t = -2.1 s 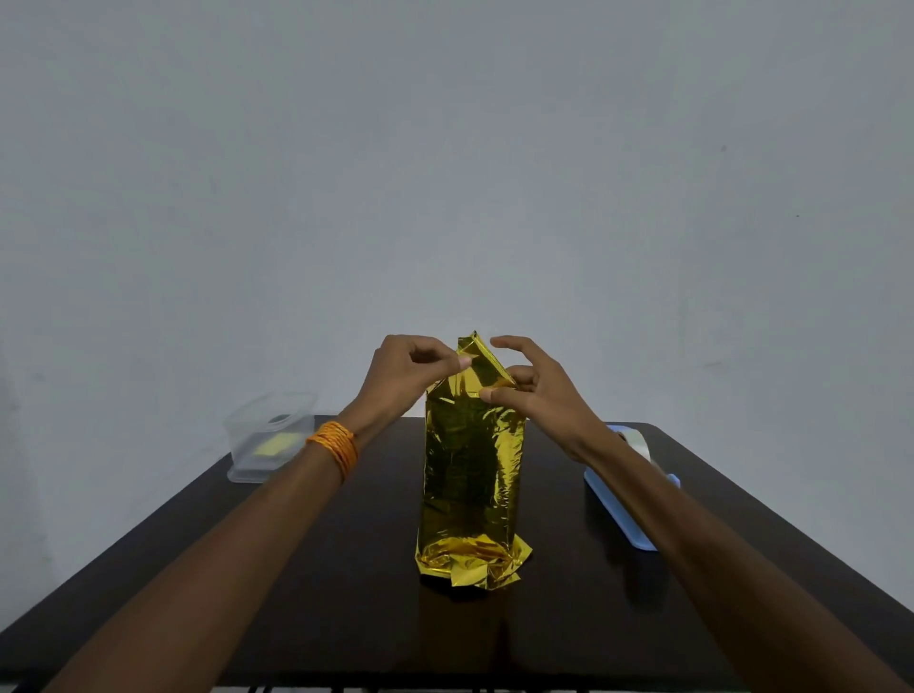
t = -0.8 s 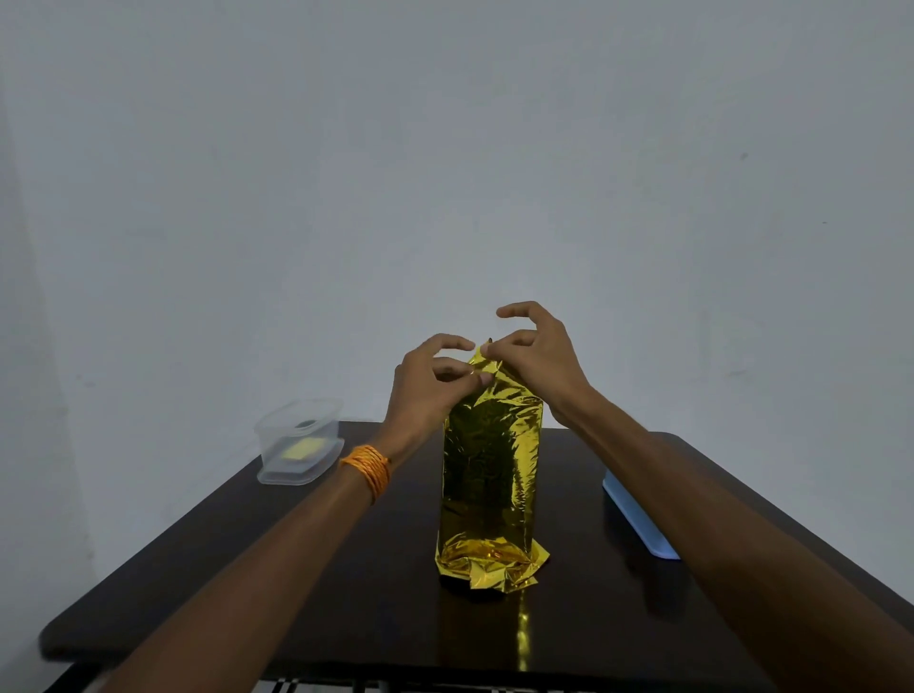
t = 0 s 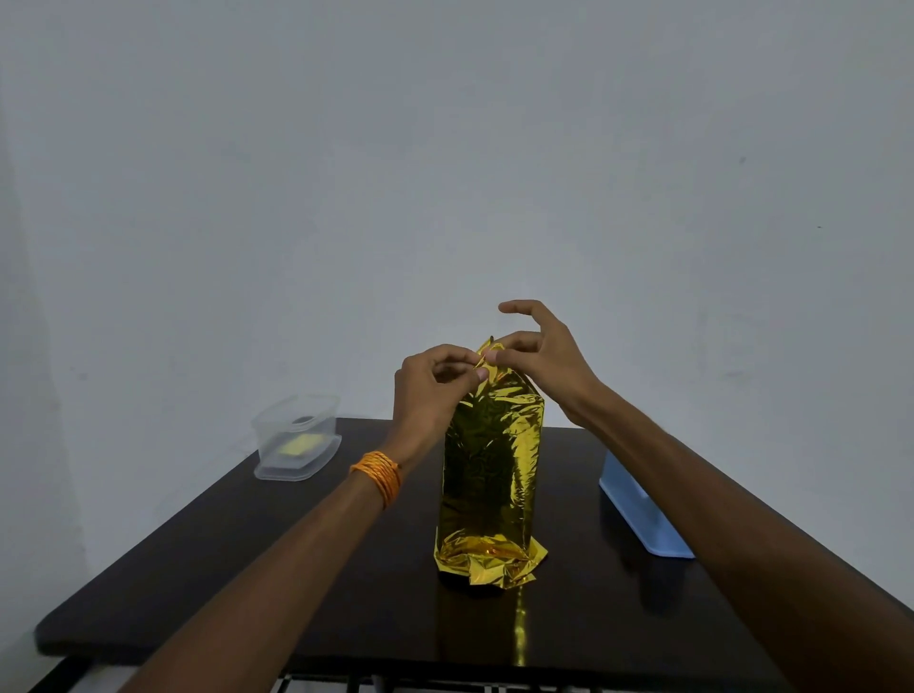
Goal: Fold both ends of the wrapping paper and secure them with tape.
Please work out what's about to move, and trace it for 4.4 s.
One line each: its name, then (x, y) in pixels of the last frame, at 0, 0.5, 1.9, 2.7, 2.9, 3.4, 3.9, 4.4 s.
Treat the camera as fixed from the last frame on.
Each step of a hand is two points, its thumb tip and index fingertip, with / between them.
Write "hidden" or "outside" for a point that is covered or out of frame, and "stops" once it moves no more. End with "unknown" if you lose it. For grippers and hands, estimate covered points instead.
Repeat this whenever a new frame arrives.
piece of clear tape: hidden hidden hidden hidden hidden hidden (544, 345) (513, 368)
left hand: (482, 368)/(477, 356) (453, 368)/(462, 359) (454, 377)/(472, 391) (481, 386)/(469, 390) (481, 386)/(469, 379) (480, 383)/(482, 375) stops
right hand: (485, 355)/(498, 310) (480, 352)/(494, 310) (488, 356)/(522, 322) (501, 393)/(516, 356) (502, 393)/(517, 358) (500, 391)/(518, 356) (543, 337)/(542, 342) (508, 364)/(494, 318)

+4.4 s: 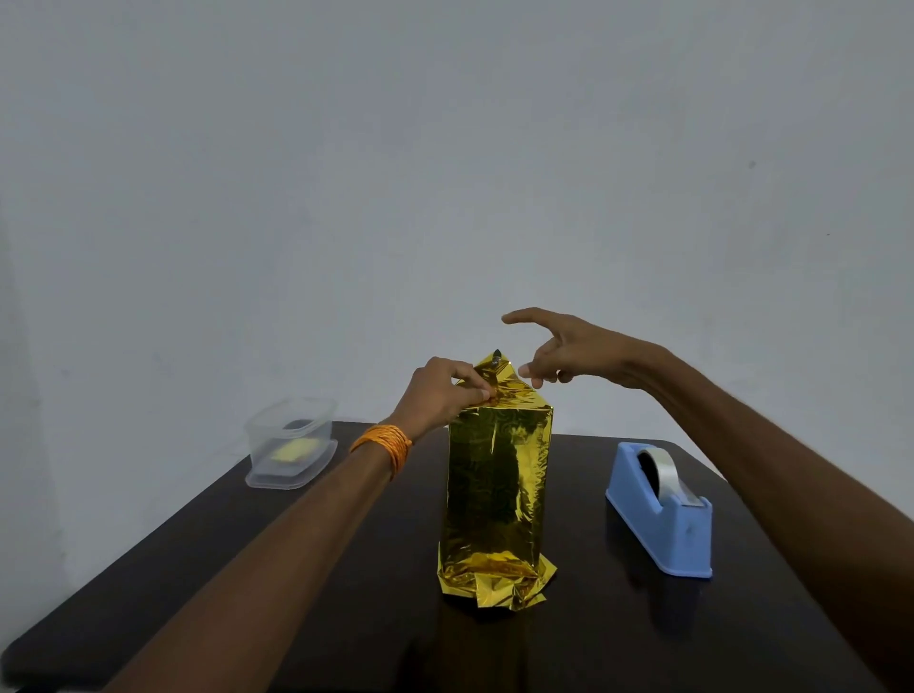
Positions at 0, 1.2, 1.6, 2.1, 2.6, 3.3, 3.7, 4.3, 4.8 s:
piece of clear tape: hidden hidden hidden hidden hidden hidden hidden (688, 534) (534, 354)
left hand: (489, 387)/(489, 388) (488, 390)/(489, 391) (488, 390)/(490, 391) (493, 376)/(496, 397) (511, 398)/(496, 401) (512, 408)/(493, 399) (510, 409)/(493, 396) (512, 412)/(497, 405) (485, 374)/(497, 404)
right hand: (519, 372)/(504, 323) (527, 374)/(534, 378) (581, 397)/(587, 402) (702, 471)/(720, 491) (679, 490)/(699, 499) (674, 496)/(683, 513) (666, 503)/(682, 530) (691, 534)/(700, 563) (539, 391)/(534, 348)

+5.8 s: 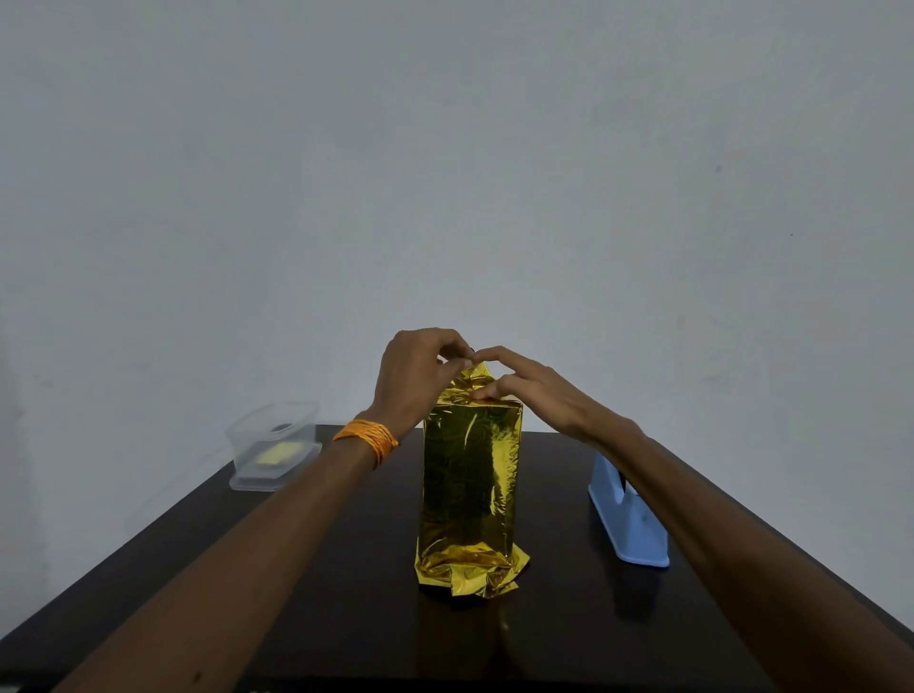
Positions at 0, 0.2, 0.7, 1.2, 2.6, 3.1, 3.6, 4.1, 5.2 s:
gold foil-wrapped box: (471, 483) (471, 484) (471, 483) (471, 483) (466, 481) (452, 477) (466, 482) (467, 475) (472, 471)
left hand: (469, 356)/(470, 350) (469, 350)/(468, 348) (458, 360)/(446, 363) (463, 383)/(449, 384) (432, 387)/(430, 398) (419, 377)/(410, 406) (420, 388)/(428, 395) (453, 404)/(440, 390) (603, 495)/(600, 479)
right hand: (484, 388)/(466, 362) (480, 388)/(465, 345) (475, 386)/(471, 334) (483, 391)/(473, 342) (477, 396)/(471, 362) (453, 409)/(474, 369) (464, 426)/(495, 370) (496, 420)/(499, 384) (673, 480)/(695, 506)

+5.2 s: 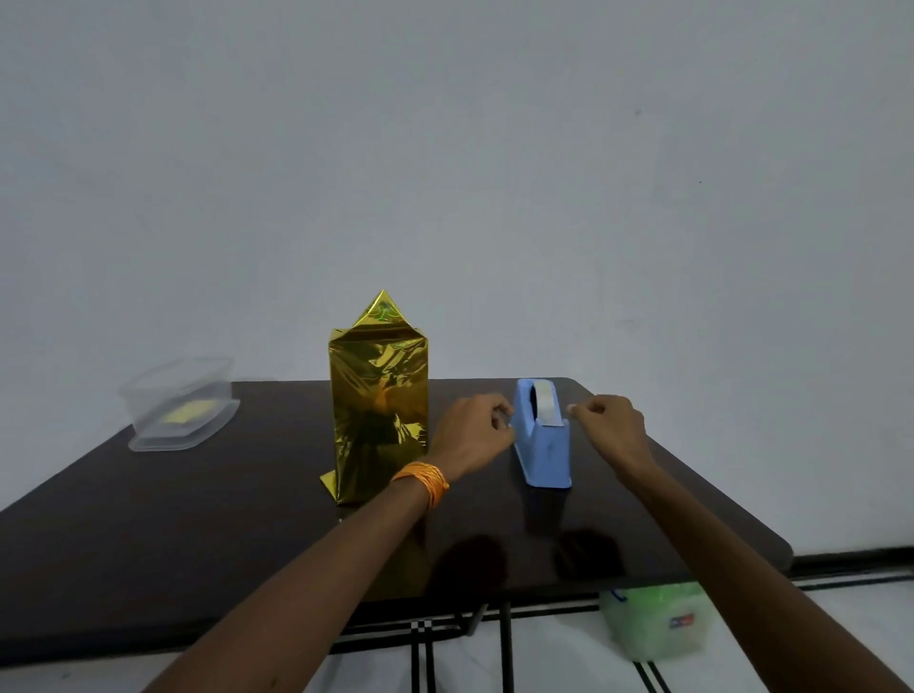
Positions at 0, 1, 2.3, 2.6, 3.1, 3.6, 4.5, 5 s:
piece of clear tape: hidden hidden hidden hidden (398, 278) (390, 298) (402, 303) (402, 303)
left hand: (512, 428)/(510, 414) (553, 443)/(534, 425) (485, 329)/(496, 315) (361, 270)/(365, 267) (361, 330)/(363, 338) (345, 328)/(356, 319) (341, 321)/(367, 331) (406, 353)/(393, 328)
right hand: (577, 411)/(593, 432) (549, 402)/(553, 421) (501, 368)/(510, 334) (409, 329)/(428, 277) (373, 307)/(390, 266) (376, 330)/(390, 291) (382, 332)/(400, 298) (390, 333)/(401, 299)

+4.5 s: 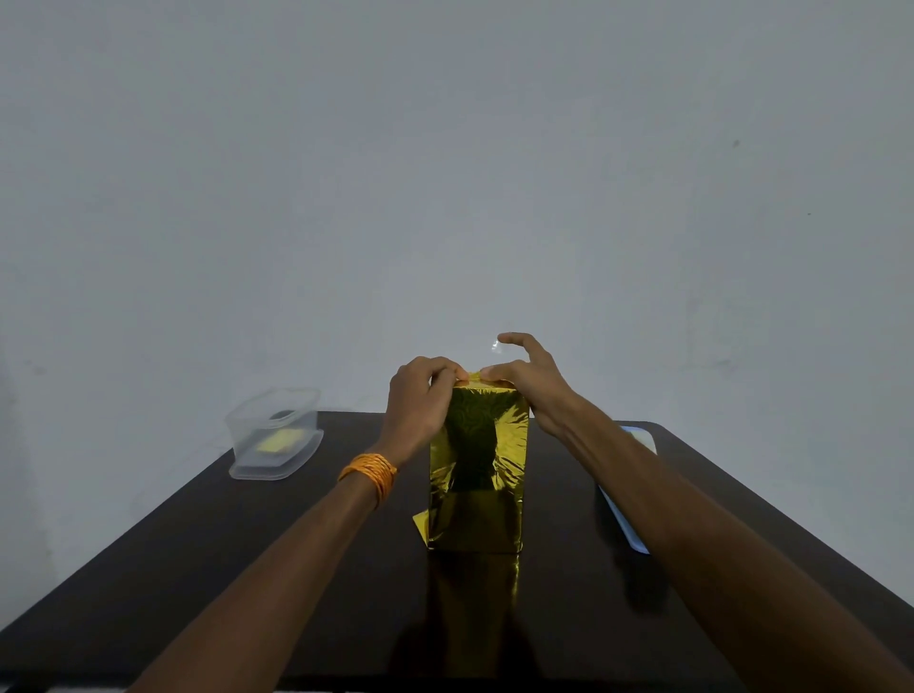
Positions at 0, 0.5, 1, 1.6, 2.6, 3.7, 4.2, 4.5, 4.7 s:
piece of clear tape: (497, 346) (497, 346) (517, 335) (471, 338) (473, 373) hidden hidden hidden hidden
left hand: (442, 365)/(466, 376) (511, 401)/(493, 373) (520, 417)/(489, 388) (521, 422)/(489, 387) (523, 425)/(492, 383) (461, 352)/(440, 330) (459, 373)/(456, 361) (465, 374)/(461, 362) (439, 373)/(451, 362)
right hand: (477, 375)/(494, 340) (486, 376)/(496, 341) (519, 325)/(524, 326) (477, 349)/(473, 292) (468, 374)/(459, 327) (478, 380)/(486, 381) stops

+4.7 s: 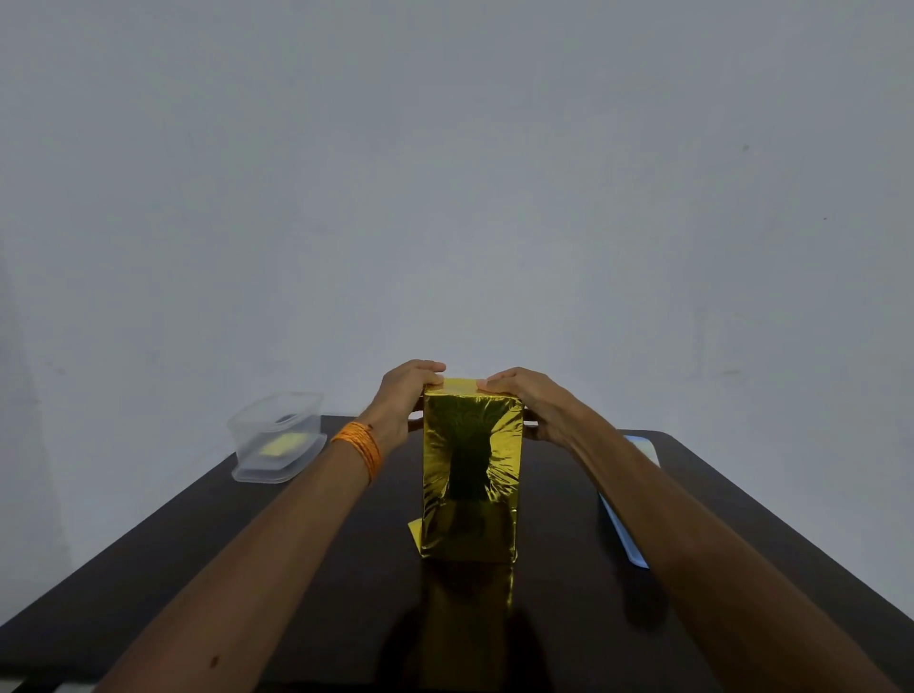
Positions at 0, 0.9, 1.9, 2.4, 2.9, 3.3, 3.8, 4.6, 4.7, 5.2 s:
gold foil-wrapped box: (471, 473) (467, 458) (484, 513) (483, 466) (479, 468) (483, 467) (480, 469) (479, 468) (478, 467) (471, 462)
left hand: (435, 379)/(447, 368) (436, 452)/(440, 459) (433, 448)/(455, 487) (408, 368)/(438, 413) (415, 379)/(450, 350) (424, 318)/(436, 343) (552, 355)/(512, 356) (524, 360)/(487, 363) (531, 345)/(495, 356) (630, 371)/(616, 383)
right hand: (474, 385)/(485, 388) (497, 472)/(501, 445) (517, 545)/(509, 468) (512, 416)/(518, 426) (516, 429)/(514, 431) (521, 432)/(518, 433) (514, 428)/(514, 429) (512, 432)/(518, 436) (511, 428)/(516, 435) (600, 401)/(592, 405)

